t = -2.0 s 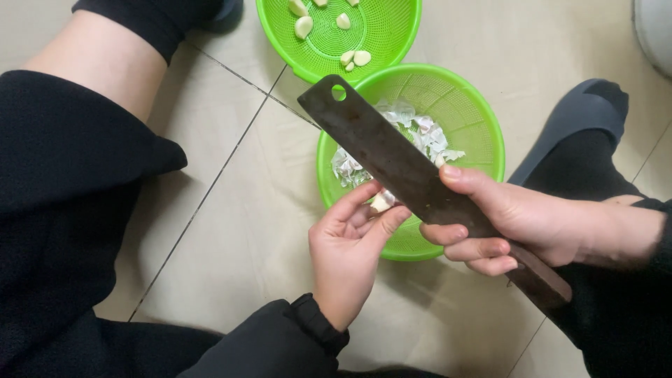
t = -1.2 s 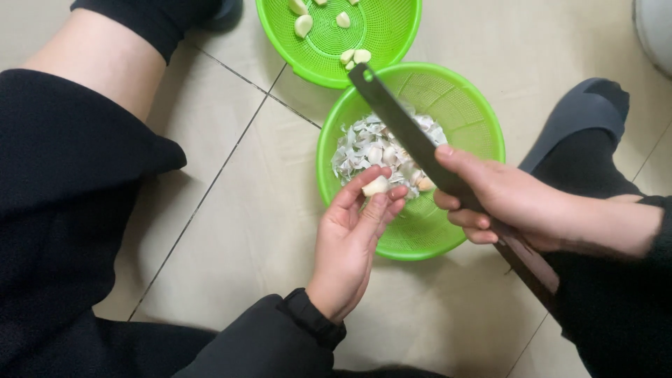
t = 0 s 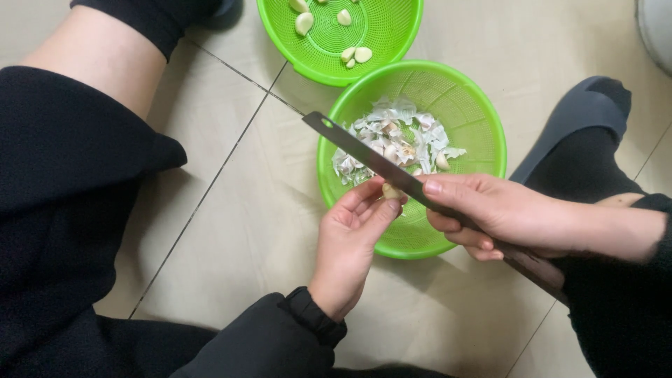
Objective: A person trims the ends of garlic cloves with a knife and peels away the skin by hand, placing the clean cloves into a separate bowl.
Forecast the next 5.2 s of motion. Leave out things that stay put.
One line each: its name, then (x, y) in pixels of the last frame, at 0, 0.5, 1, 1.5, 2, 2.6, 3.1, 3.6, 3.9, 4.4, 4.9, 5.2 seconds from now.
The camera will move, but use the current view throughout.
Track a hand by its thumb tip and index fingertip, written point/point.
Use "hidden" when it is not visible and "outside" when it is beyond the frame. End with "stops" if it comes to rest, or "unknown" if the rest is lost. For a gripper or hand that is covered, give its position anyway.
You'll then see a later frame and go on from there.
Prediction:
dark kitchen cleaver: (422, 194) (420, 198) (422, 197) (421, 198) (441, 175) (422, 199) (425, 188) (446, 162) (425, 194) (420, 206) stops
left hand: (392, 208)/(386, 185) (390, 209)/(383, 187) (391, 209)/(385, 188) (391, 210)/(387, 189) (386, 207)/(382, 183) (387, 211)/(379, 184) (388, 210)/(381, 184) (379, 203)/(380, 175) (377, 202)/(381, 175) (379, 201)/(379, 170) (379, 204)/(379, 179) (379, 206)/(376, 181)
right hand: (431, 184)/(428, 217) (430, 187)/(396, 194) (430, 185)/(449, 223) (425, 192)/(392, 188) (441, 161)/(463, 204) (427, 191)/(395, 198) (425, 183)/(400, 177) (441, 153)/(427, 158) (423, 195)/(395, 170) (421, 213)/(391, 182) (425, 204)/(390, 184) (426, 200)/(391, 187)

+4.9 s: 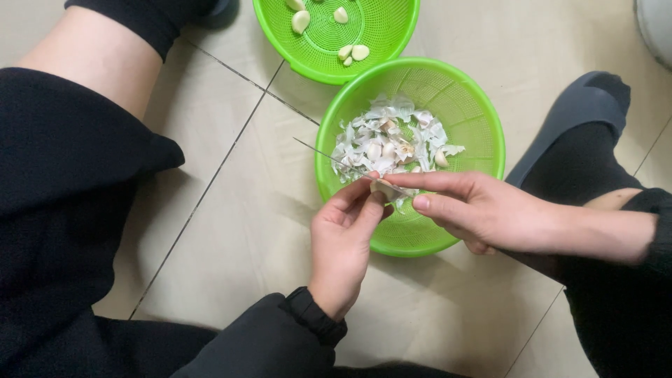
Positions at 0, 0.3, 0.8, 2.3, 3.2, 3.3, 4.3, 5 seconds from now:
dark kitchen cleaver: (418, 197) (418, 198) (425, 186) (439, 173) (426, 186) (432, 180) (419, 190) (428, 184)
left hand: (377, 202)/(377, 178) (377, 204)/(374, 180) (379, 207)/(372, 178) (389, 204)/(379, 180) (385, 204)/(375, 188) (386, 203)/(378, 182) (370, 199)/(365, 170) (384, 203)/(369, 173)
right hand: (423, 201)/(388, 182) (424, 198)/(388, 185) (426, 176)/(441, 210) (438, 157)/(450, 193) (427, 173)/(436, 205) (430, 166)/(436, 199) (426, 186)/(391, 176) (426, 176)/(411, 182)

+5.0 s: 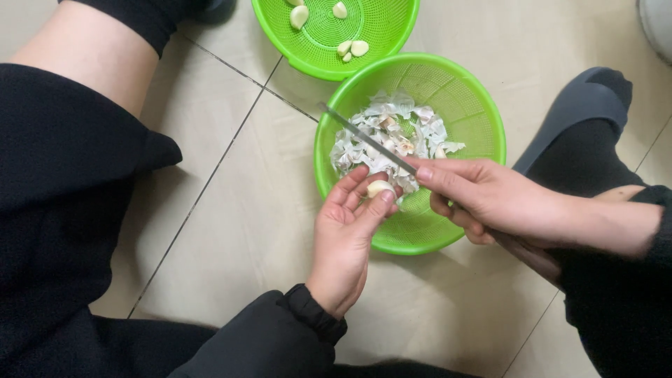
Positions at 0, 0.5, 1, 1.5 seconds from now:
dark kitchen cleaver: (429, 182) (417, 192) (422, 182) (410, 215)
left hand: (385, 201)/(370, 170) (385, 202)/(376, 174) (390, 206)/(378, 178) (383, 217)/(372, 186)
right hand: (427, 173)/(412, 179) (428, 193)/(393, 171) (430, 180)/(395, 170) (420, 239)/(388, 181)

